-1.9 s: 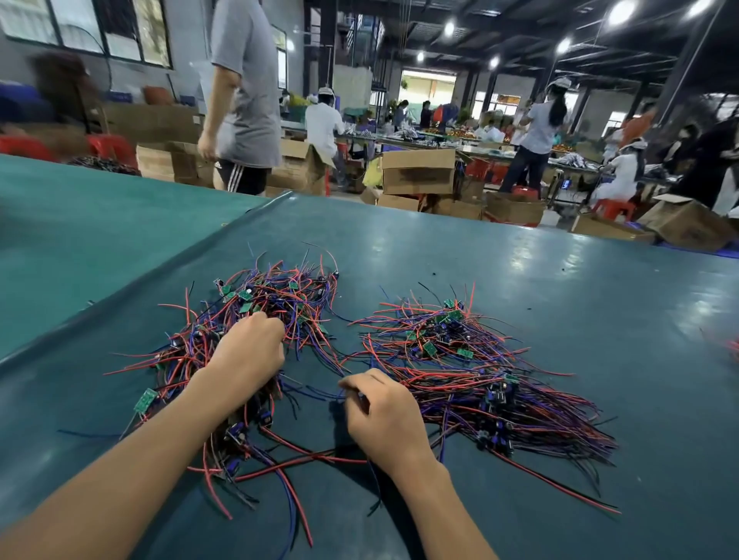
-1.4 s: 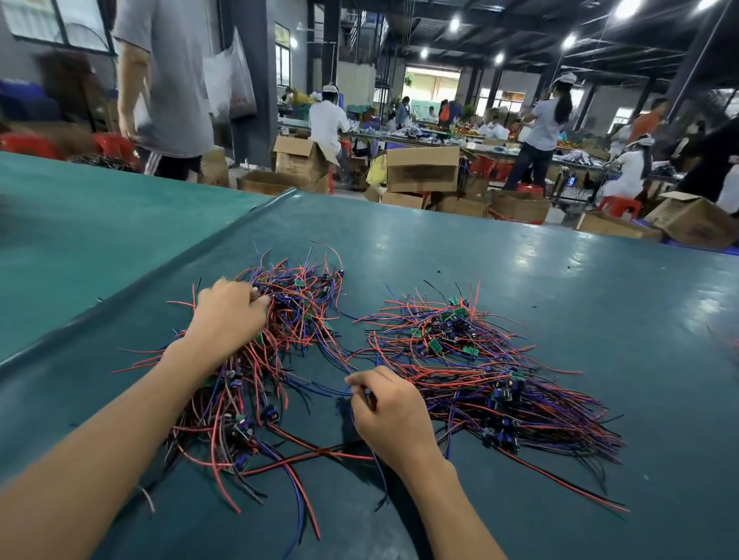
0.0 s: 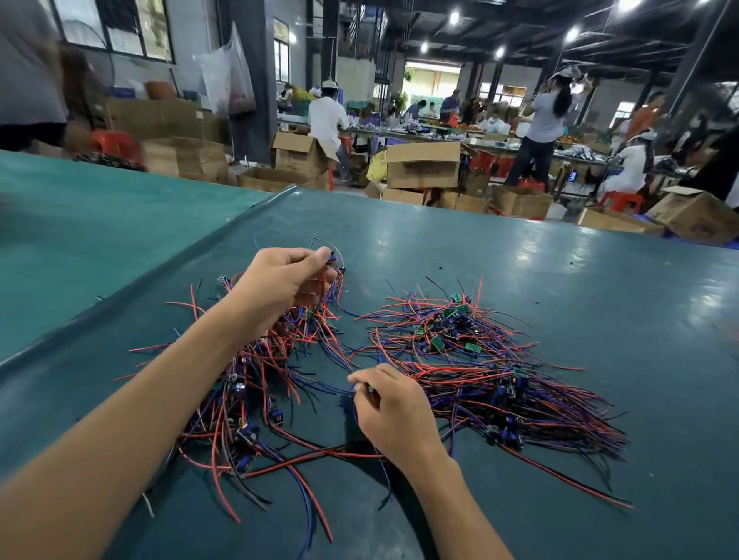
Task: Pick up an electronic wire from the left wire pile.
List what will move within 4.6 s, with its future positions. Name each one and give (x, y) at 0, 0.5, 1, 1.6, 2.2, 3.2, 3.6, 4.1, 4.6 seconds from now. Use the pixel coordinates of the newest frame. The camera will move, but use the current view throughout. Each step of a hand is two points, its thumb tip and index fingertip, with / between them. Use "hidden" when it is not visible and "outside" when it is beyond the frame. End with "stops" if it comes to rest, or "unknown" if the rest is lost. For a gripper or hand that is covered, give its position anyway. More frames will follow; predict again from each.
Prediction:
small circuit board with wires: (327, 263) (367, 297) (423, 335) (440, 319) hidden hidden hidden hidden hidden
small circuit board with wires: hidden hidden hidden (272, 298) (303, 296) (372, 340) (382, 358) (383, 366) (382, 368)
left hand: (328, 251)/(337, 268) (364, 309)/(379, 303) (368, 353)/(371, 351) (274, 315)/(260, 320) (312, 302)/(302, 294) (375, 350)/(378, 330) (370, 351)/(383, 349) (388, 367)/(392, 379) (388, 364)/(388, 374)
right hand: (362, 384)/(351, 377) (382, 350)/(366, 353) (423, 323)/(421, 330) (429, 324)/(438, 304) (365, 378)/(355, 365) (375, 349)/(370, 329) (390, 344)/(377, 342) (382, 345)/(375, 355) (420, 301)/(414, 312)

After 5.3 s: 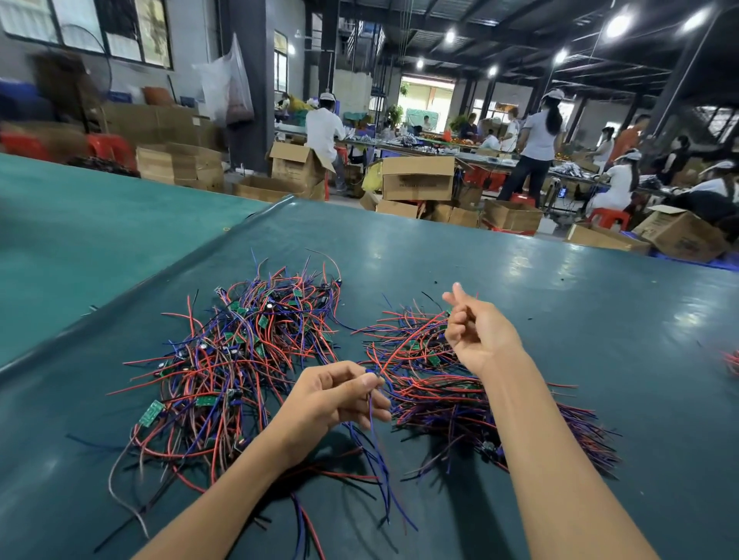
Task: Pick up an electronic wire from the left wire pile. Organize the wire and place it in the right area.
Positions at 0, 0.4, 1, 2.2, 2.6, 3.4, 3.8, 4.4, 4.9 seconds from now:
small circuit board with wires: (371, 376) (366, 362) (360, 358) (433, 378) (504, 363) (515, 417) hidden hidden hidden
left hand: (377, 376)/(379, 385) (363, 370)/(374, 368) (363, 364)/(370, 370) (420, 389)/(430, 364) (433, 383)/(424, 405) (261, 320)/(251, 330) (274, 324)/(259, 321) (271, 325)/(272, 304) (307, 302)/(299, 292)
right hand: (448, 288)/(440, 299) (377, 363)/(367, 394) (368, 401)/(355, 427) (420, 390)/(406, 388) (489, 362)/(489, 363) (507, 390)/(536, 425) (411, 403)/(441, 452) (360, 454)/(386, 473) (366, 440)/(394, 469)

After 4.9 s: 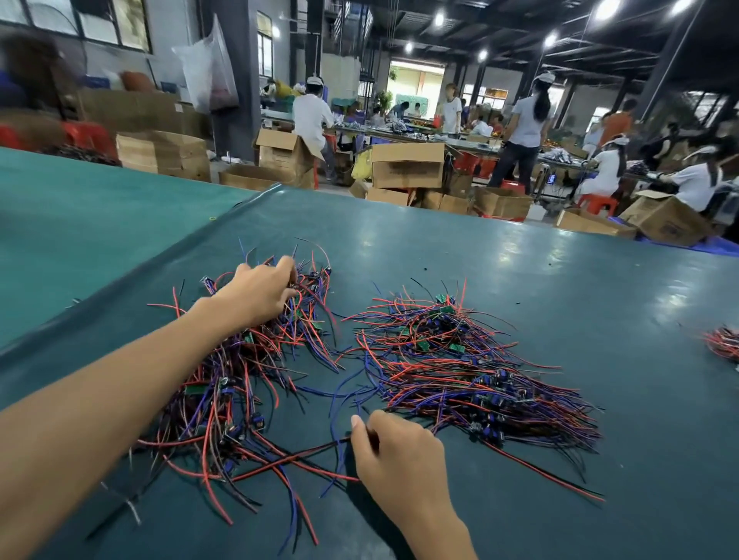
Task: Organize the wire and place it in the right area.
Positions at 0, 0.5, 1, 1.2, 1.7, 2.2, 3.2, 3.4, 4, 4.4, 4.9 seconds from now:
small circuit board with wires: (290, 284) (317, 230) (369, 309) (394, 376) (458, 311) (444, 324) hidden hidden hidden hidden hidden
small circuit board with wires: hidden hidden hidden hidden hidden (241, 339) (294, 247) (301, 230) (330, 282) (358, 316) (445, 308)
left hand: (294, 290)/(286, 280) (318, 222)/(328, 240) (367, 298)/(396, 323) (396, 362)/(368, 395) (306, 318)/(294, 340) (235, 349)/(222, 349) (299, 263)/(291, 224) (308, 244)/(300, 203) (349, 284)/(336, 279) (374, 331)/(368, 310) (275, 400)/(264, 381)
right hand: (354, 423)/(382, 451) (353, 426)/(380, 454) (392, 399)/(389, 375) (389, 384)/(393, 364) (454, 303)/(456, 311) (450, 328)/(451, 324) (361, 388)/(352, 371) (365, 388)/(356, 370) (478, 355)/(459, 337) (362, 349)/(357, 355) (451, 310)/(449, 313)

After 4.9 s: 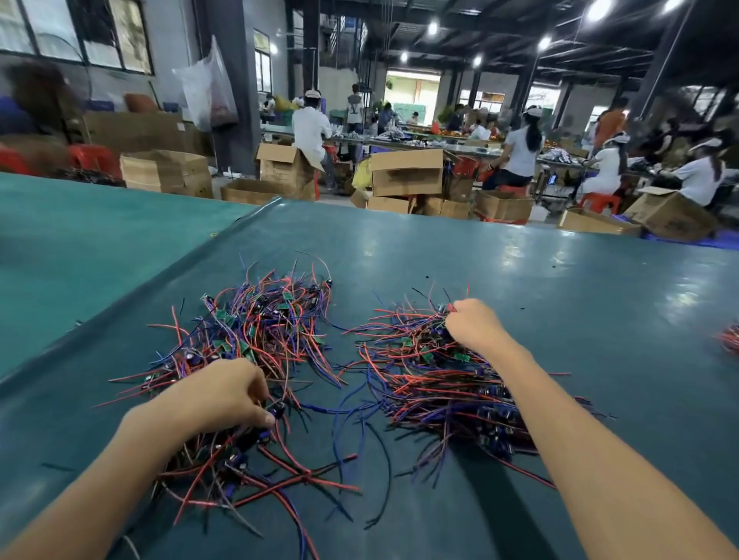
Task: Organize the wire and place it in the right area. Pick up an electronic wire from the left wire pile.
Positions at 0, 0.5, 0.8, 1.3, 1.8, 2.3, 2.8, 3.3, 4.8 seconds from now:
small circuit board with wires: (273, 411) (294, 398) (340, 321) (382, 356) (451, 320) hidden hidden hidden hidden
small circuit board with wires: hidden hidden hidden hidden (235, 460) (237, 460) (346, 327) (369, 353) hidden
left hand: (278, 418)/(266, 399) (287, 395)/(285, 398) (331, 336)/(330, 336) (370, 369)/(361, 380) (266, 424)/(258, 398) (250, 487)/(244, 456) (363, 342)/(348, 321) (379, 372)/(370, 344) (303, 326)/(295, 328)
right hand: (454, 318)/(453, 322) (336, 361)/(323, 353) (348, 381)/(339, 365) (385, 350)/(373, 354) (449, 323)/(446, 324) (414, 315)/(414, 299) (383, 357)/(375, 351) (376, 347)/(366, 357) (326, 392)/(322, 382)

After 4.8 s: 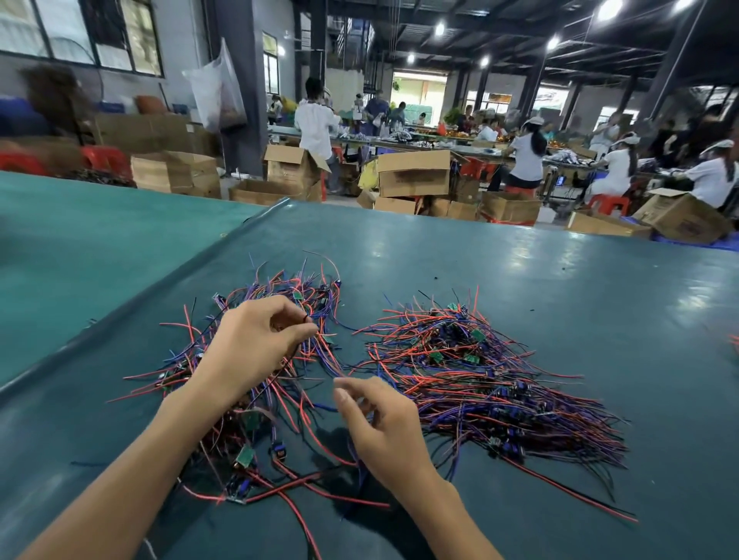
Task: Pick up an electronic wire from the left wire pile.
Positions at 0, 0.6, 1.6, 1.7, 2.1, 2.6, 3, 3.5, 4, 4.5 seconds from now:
small circuit board with wires: (307, 321) (350, 325) (436, 321) (448, 319) (452, 318) hidden hidden hidden hidden hidden
small circuit board with wires: hidden hidden hidden hidden (255, 388) (305, 328) (378, 336) (382, 344) (371, 360) (368, 371)
left hand: (315, 326)/(307, 329) (360, 318)/(354, 324) (282, 416)/(269, 377) (272, 440)/(258, 400) (253, 390)/(268, 380) (313, 315)/(319, 306) (367, 343)/(374, 334) (313, 308)/(351, 288) (383, 338)/(389, 351) (374, 347)/(373, 357)
right hand: (338, 393)/(334, 383) (346, 382)/(315, 392) (429, 309)/(427, 305) (435, 313)/(436, 307) (446, 319)/(454, 312) (314, 365)/(307, 355) (382, 332)/(371, 323) (385, 352)/(379, 329) (377, 355)/(362, 350) (368, 363)/(353, 366)

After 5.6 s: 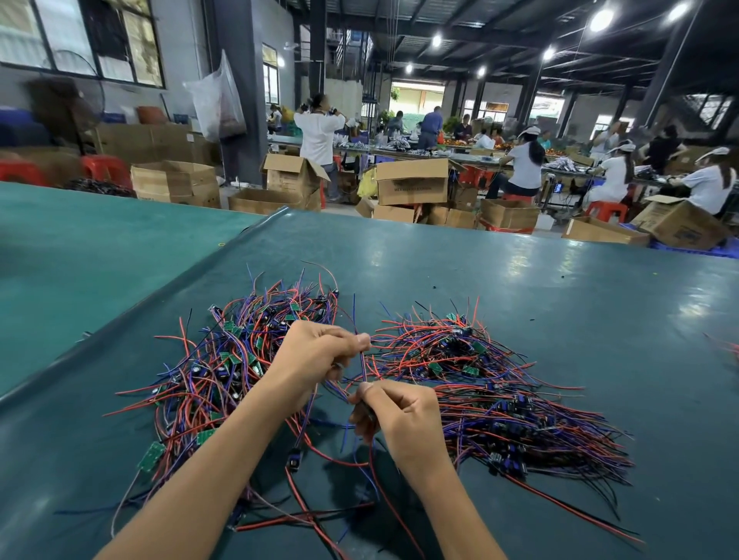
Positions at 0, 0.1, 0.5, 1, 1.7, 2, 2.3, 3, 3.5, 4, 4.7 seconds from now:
small circuit board with wires: (363, 395) (364, 395) (374, 394) (412, 356) (385, 373) (378, 376) (379, 368) (336, 347) (346, 354) (340, 351) (348, 357)
left hand: (369, 339)/(365, 355) (364, 333)/(365, 345) (361, 312)/(361, 323) (406, 347)/(406, 368) (387, 359)/(395, 380) (380, 366)/(388, 383) (382, 354)/(390, 381) (337, 343)/(350, 341) (342, 354)/(361, 347) (343, 358)/(351, 331) (356, 369)/(355, 340)
right hand: (366, 386)/(354, 407) (367, 386)/(354, 407) (372, 384)/(359, 404) (404, 337)/(394, 347) (377, 382)/(360, 398) (367, 385)/(355, 395) (375, 381)/(366, 399) (413, 405)/(428, 470) (391, 388)/(381, 406) (351, 398)/(344, 389) (368, 393)/(360, 408)

